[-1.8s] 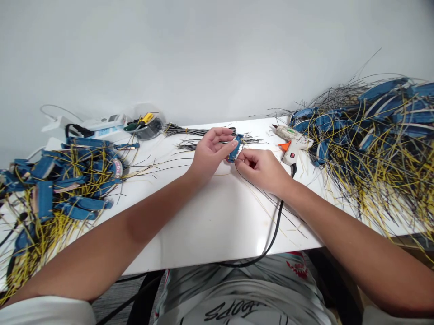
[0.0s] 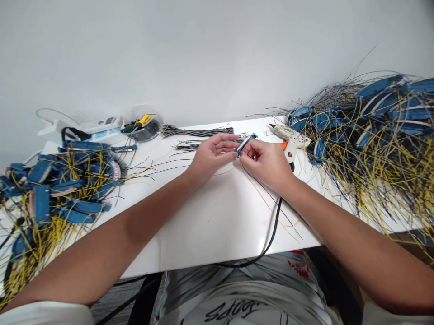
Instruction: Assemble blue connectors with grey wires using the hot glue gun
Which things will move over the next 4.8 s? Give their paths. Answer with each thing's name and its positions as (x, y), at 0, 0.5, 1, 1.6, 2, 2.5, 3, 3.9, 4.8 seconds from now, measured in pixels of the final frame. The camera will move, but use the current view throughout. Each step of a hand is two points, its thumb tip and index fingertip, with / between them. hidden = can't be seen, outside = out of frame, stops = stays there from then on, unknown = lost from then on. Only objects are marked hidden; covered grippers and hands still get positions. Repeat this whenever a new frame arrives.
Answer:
blue connector with attached wires: (245, 144) (247, 144) (246, 143) (247, 144) (243, 148) (239, 155) (240, 156) (239, 158) (245, 154)
left hand: (240, 157)/(239, 139) (241, 154)/(239, 137) (242, 155)/(239, 135) (240, 151)/(239, 136) (235, 150)/(241, 146) (232, 151)/(232, 157) (232, 158)/(230, 162) stops
right hand: (243, 158)/(247, 161) (245, 156)/(249, 161) (243, 152)/(244, 158) (243, 153)/(243, 159) (243, 153)/(242, 159) (243, 162)/(243, 164) (244, 163)/(244, 163) (245, 163)/(244, 166) (261, 146)/(251, 147)

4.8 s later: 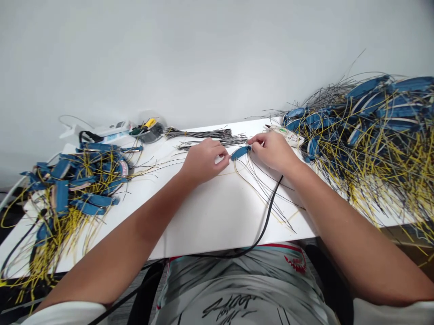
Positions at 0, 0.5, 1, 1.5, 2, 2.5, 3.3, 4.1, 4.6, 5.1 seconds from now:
blue connector with attached wires: (240, 153) (240, 156) (233, 157) (235, 160) (235, 162) (235, 161) (236, 161) (233, 158) stops
left hand: (226, 157)/(224, 160) (233, 165)/(227, 161) (219, 153)/(222, 155) (222, 158)/(221, 163) stops
right hand: (255, 145)/(247, 146) (252, 148)/(245, 146) (247, 152)/(248, 158) (246, 155)/(246, 160) (250, 158)/(248, 162) (249, 157)/(250, 161) (249, 155)/(248, 159) (247, 161)/(243, 157) stops

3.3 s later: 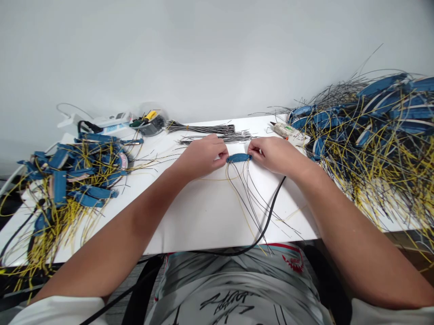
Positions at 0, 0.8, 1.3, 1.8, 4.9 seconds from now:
right hand: (253, 152)/(251, 157) (250, 159)/(246, 155) (249, 158)/(246, 154) (250, 158)/(246, 154) (249, 153)/(244, 141)

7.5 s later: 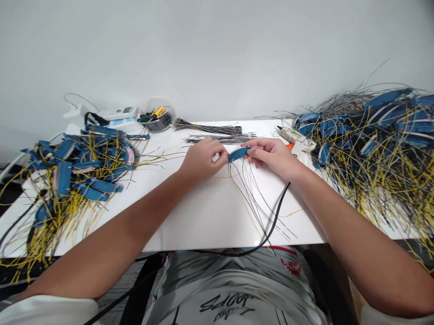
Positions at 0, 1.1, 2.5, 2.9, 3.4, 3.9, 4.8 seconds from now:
left hand: (224, 155)/(223, 161) (223, 156)/(223, 162) (224, 156)/(227, 155) (225, 155)/(227, 153) (222, 153)/(223, 156) stops

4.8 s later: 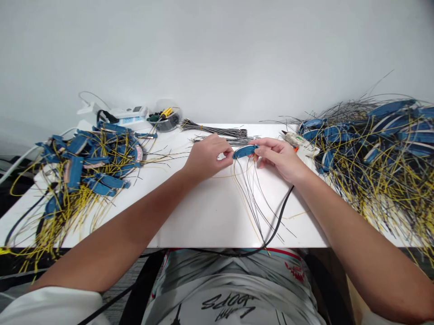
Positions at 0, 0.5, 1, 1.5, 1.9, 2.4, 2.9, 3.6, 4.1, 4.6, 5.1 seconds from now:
blue connector with attached wires: (245, 152) (244, 152) (241, 151) (243, 149) (243, 148) (243, 147) (247, 144) (246, 142) (245, 143) (244, 143) (250, 139)
left hand: (227, 154)/(228, 159) (227, 154)/(228, 158) (239, 159)/(242, 144) (230, 151)/(232, 145) (230, 149)/(231, 149) (232, 151)/(232, 151) (233, 148)/(234, 149) (228, 149)/(229, 153) (233, 152)/(231, 157) (228, 143)/(220, 160) (206, 126)/(209, 149)
right hand: (255, 151)/(249, 144) (254, 152)/(248, 145) (252, 154)/(246, 145) (252, 153)/(247, 144) (252, 154)/(246, 143) (252, 155)/(246, 142) (260, 143)/(250, 139) (260, 144)/(253, 140) (259, 145)/(252, 140) (258, 146)/(252, 141) (261, 140)/(257, 138)

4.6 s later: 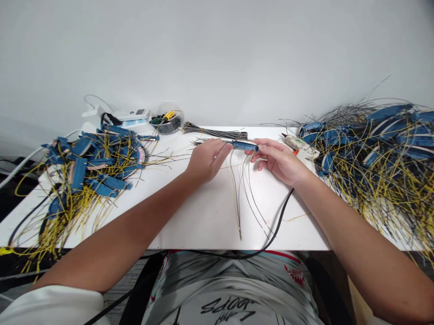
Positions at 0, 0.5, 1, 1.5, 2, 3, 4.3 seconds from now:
blue connector with attached wires: (245, 145) (250, 142) (247, 143) (246, 145) (252, 141) (249, 145) (248, 153)
thin grey wire: hidden (211, 145) (207, 167) (205, 179) (206, 177) (214, 183) (213, 193)
left hand: (229, 145)/(221, 162) (208, 129)/(211, 151) (233, 154)/(229, 157) (236, 157)/(230, 161) (223, 149)/(222, 154) (235, 153)/(229, 160) (233, 153)/(232, 159)
right hand: (258, 148)/(252, 143) (261, 142)/(257, 141) (259, 145)/(255, 143) (258, 147)/(254, 143) (265, 143)/(262, 140) (261, 146)/(258, 144) (258, 146)/(255, 150)

